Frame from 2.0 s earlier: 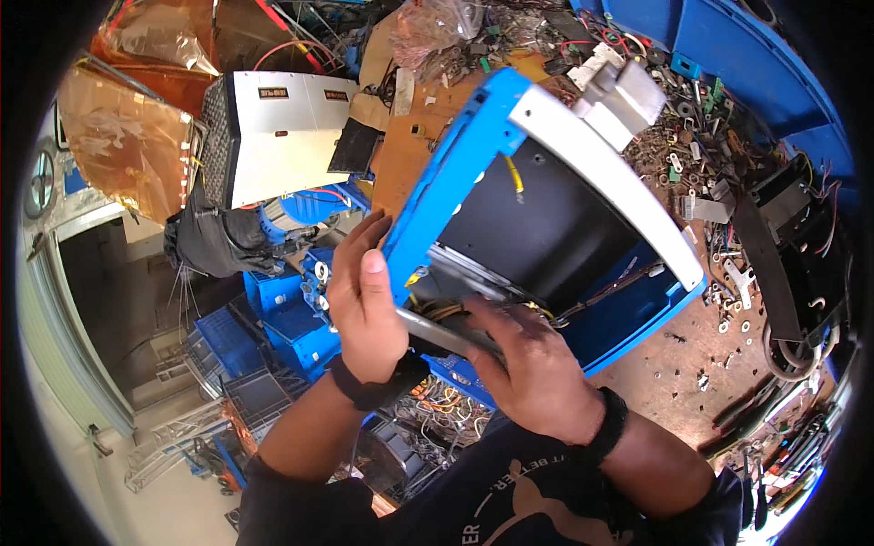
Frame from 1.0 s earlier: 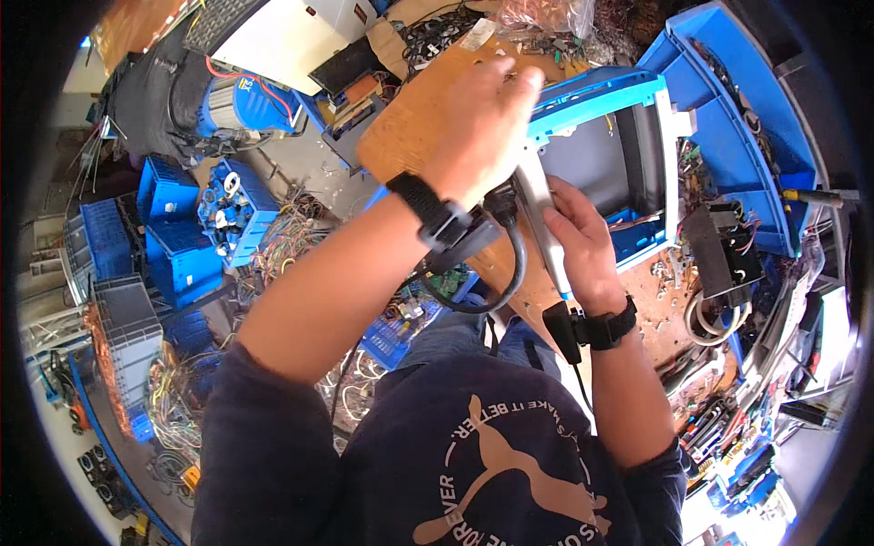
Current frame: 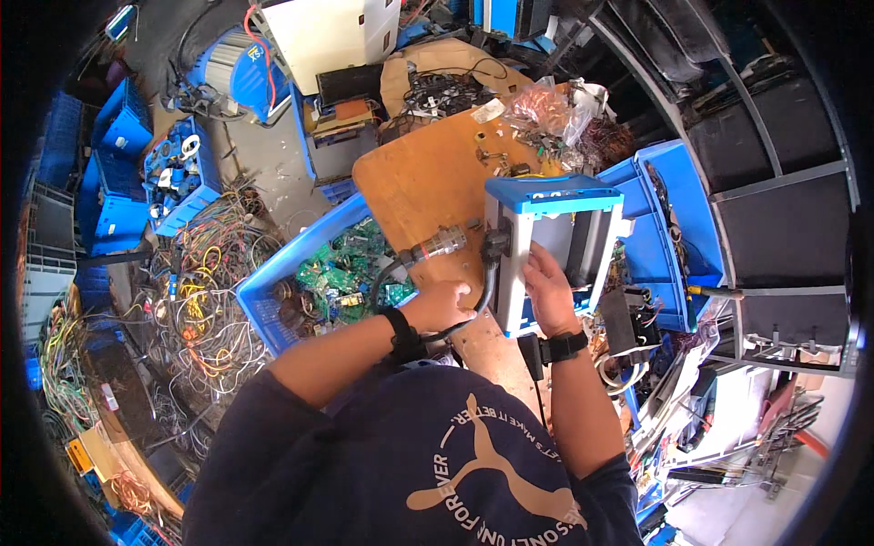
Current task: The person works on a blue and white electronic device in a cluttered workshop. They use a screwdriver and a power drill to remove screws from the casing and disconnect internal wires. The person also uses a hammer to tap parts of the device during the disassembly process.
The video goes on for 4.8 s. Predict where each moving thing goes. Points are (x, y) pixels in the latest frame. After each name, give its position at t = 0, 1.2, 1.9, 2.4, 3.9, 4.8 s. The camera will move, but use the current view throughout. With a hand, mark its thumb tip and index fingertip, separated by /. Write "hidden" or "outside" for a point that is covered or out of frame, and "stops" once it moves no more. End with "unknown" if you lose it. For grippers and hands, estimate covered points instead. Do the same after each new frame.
thick black cable with plug: (481, 303) (469, 315) (384, 280) (390, 281) (471, 303) (468, 296)
left hand: (474, 317)/(464, 294) (500, 272)/(488, 245) (481, 227)/(485, 253) (477, 228)/(490, 258) (483, 230)/(489, 252) (465, 318)/(456, 301)
right hand: (524, 268)/(525, 243) (501, 292)/(520, 281) (492, 284)/(514, 276) (490, 283)/(512, 268) stops

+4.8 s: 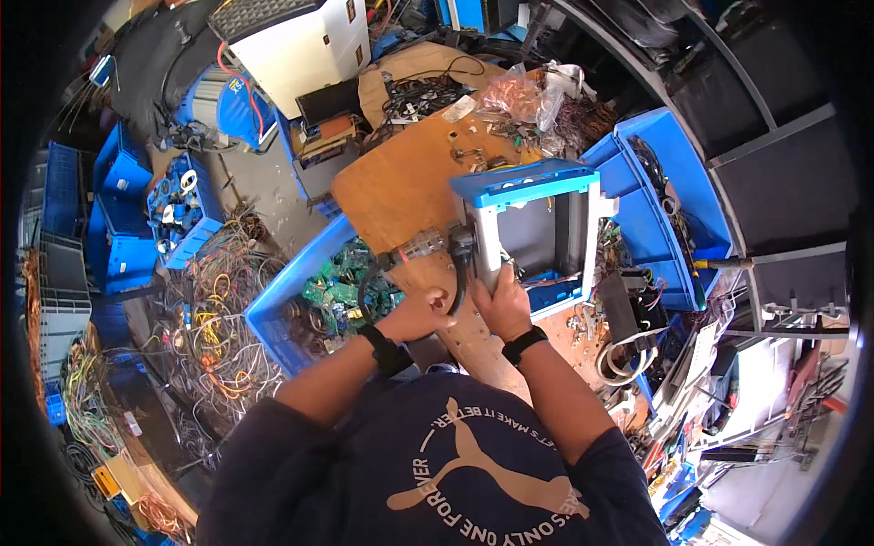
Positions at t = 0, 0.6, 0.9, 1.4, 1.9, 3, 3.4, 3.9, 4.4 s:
left hand: (454, 320)/(446, 304) (462, 319)/(450, 304) (448, 319)/(437, 311) (452, 323)/(439, 316) (451, 323)/(437, 317) (480, 264)/(477, 246) (487, 269)/(488, 256) (475, 231)/(487, 252) (479, 230)/(487, 255)
right hand: (477, 286)/(504, 262) (480, 284)/(504, 267) (481, 283)/(503, 267) (480, 283)/(505, 272) (482, 283)/(508, 269) (488, 288)/(514, 264) (493, 291)/(516, 276) (493, 290)/(514, 276) (497, 296)/(498, 272)

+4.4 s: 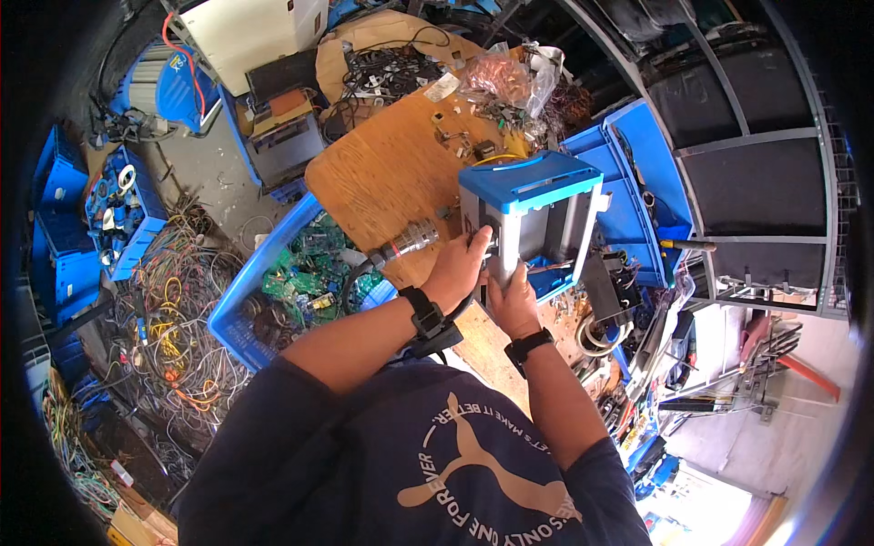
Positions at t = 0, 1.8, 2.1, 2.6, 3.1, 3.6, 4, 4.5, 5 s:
thick black cable with plug: (462, 307) (443, 302) (442, 300) (426, 308) (435, 315) stops
left hand: (488, 229)/(489, 250) (433, 318)/(427, 306) (434, 322)/(426, 307) (414, 364)/(403, 353) (385, 384)/(385, 382) (410, 391)/(411, 388) (422, 383)/(424, 378) (474, 364)/(474, 360) (511, 299)/(510, 288)
right hand: (492, 286)/(492, 262) (451, 481)/(448, 482) (468, 471)/(466, 472) (479, 456)/(475, 459) (453, 467)/(452, 468) (459, 469)/(457, 472) (459, 449)/(454, 451) (468, 436)/(467, 438) (475, 436)/(476, 435)

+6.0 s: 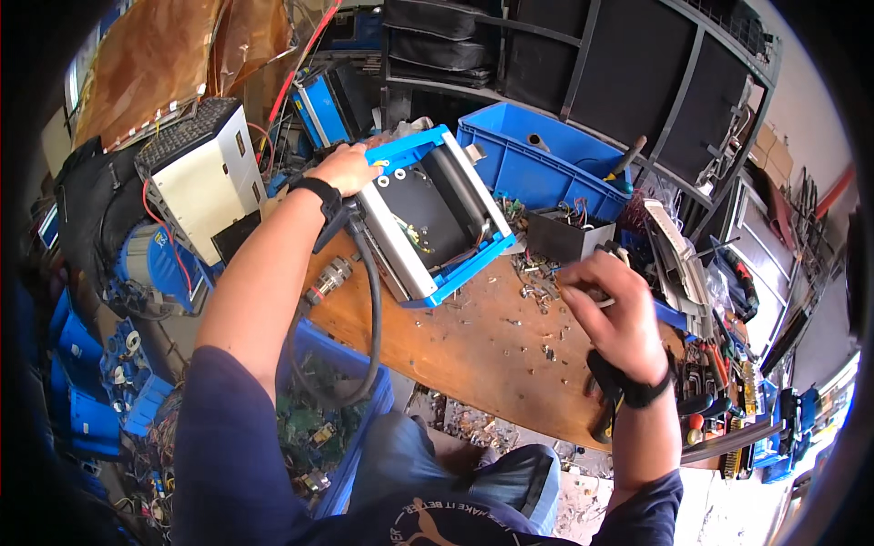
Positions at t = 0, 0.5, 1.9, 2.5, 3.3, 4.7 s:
blue and white device casing: (430, 216) (433, 219) (442, 222) (442, 222) (446, 223) (411, 213)
left hand: (379, 169)/(362, 160) (380, 176)/(367, 152) (383, 172)/(371, 152) (380, 170)/(371, 151) (381, 166)/(371, 153) (476, 198)/(471, 202)
right hand: (571, 295)/(574, 285) (511, 217)/(502, 213) (507, 196)/(501, 194) (497, 218)/(498, 219) (499, 222)/(501, 224) (500, 234)/(505, 239)

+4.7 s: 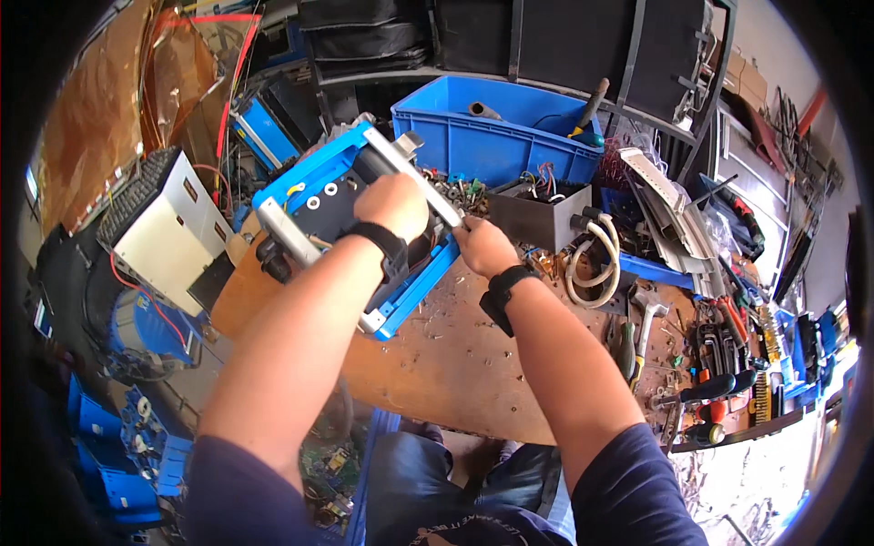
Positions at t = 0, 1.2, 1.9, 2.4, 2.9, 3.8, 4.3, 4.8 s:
blue and white device casing: (358, 225) (339, 229) (330, 228) (332, 227) (346, 230) (364, 236) (357, 230) (348, 227)
left hand: (411, 199)/(408, 203) (415, 221)/(422, 233) (401, 222)/(410, 222) (412, 223)/(412, 228) (388, 234)/(383, 219) (289, 196)/(268, 190) (284, 198)/(264, 190) (270, 200)/(257, 190)
right hand: (454, 229)/(463, 232) (455, 235)/(455, 237) (453, 236)/(450, 239) (455, 236)/(452, 240) (449, 229)/(461, 217) (399, 260)/(405, 264) (382, 287)/(388, 277) (354, 297)/(363, 277)

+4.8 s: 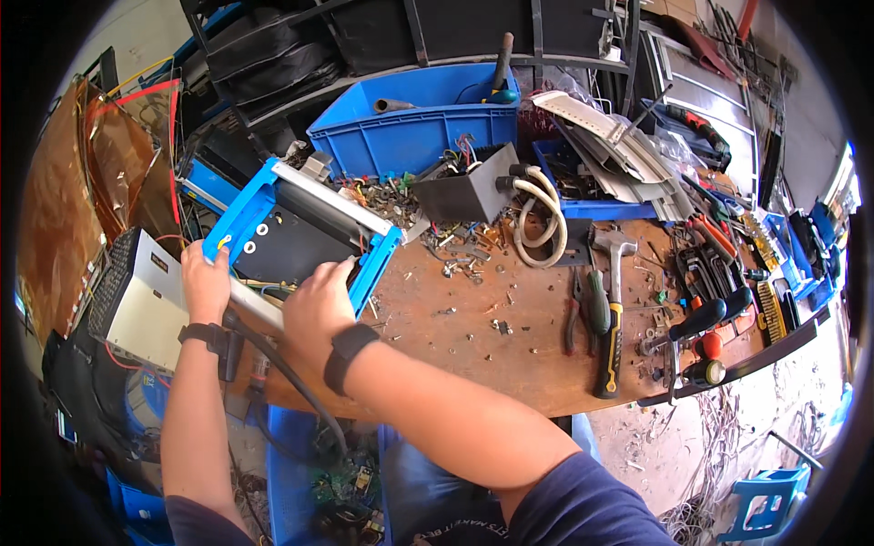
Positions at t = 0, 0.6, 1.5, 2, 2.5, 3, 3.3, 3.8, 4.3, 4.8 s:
blue and white device casing: (300, 253) (295, 260) (304, 255) (301, 253) (300, 252) (306, 257) (304, 254) (353, 277) stops
left hand: (219, 250)/(206, 245) (194, 239)/(184, 232) (212, 240)/(201, 230) (205, 238)/(196, 228) (201, 236)/(192, 226) (209, 236)/(198, 227) (214, 235)/(202, 225) (193, 188)/(186, 183) (655, 396)/(665, 337) (676, 385)/(683, 352)
right hand: (306, 318)/(311, 297) (563, 494)/(555, 472) (681, 440)/(687, 431) (717, 402)/(718, 398) (759, 402)/(764, 396) (712, 411)/(713, 402) (682, 387)/(669, 391) (677, 367)/(659, 386) (683, 365)/(665, 385) (685, 368)/(667, 383)

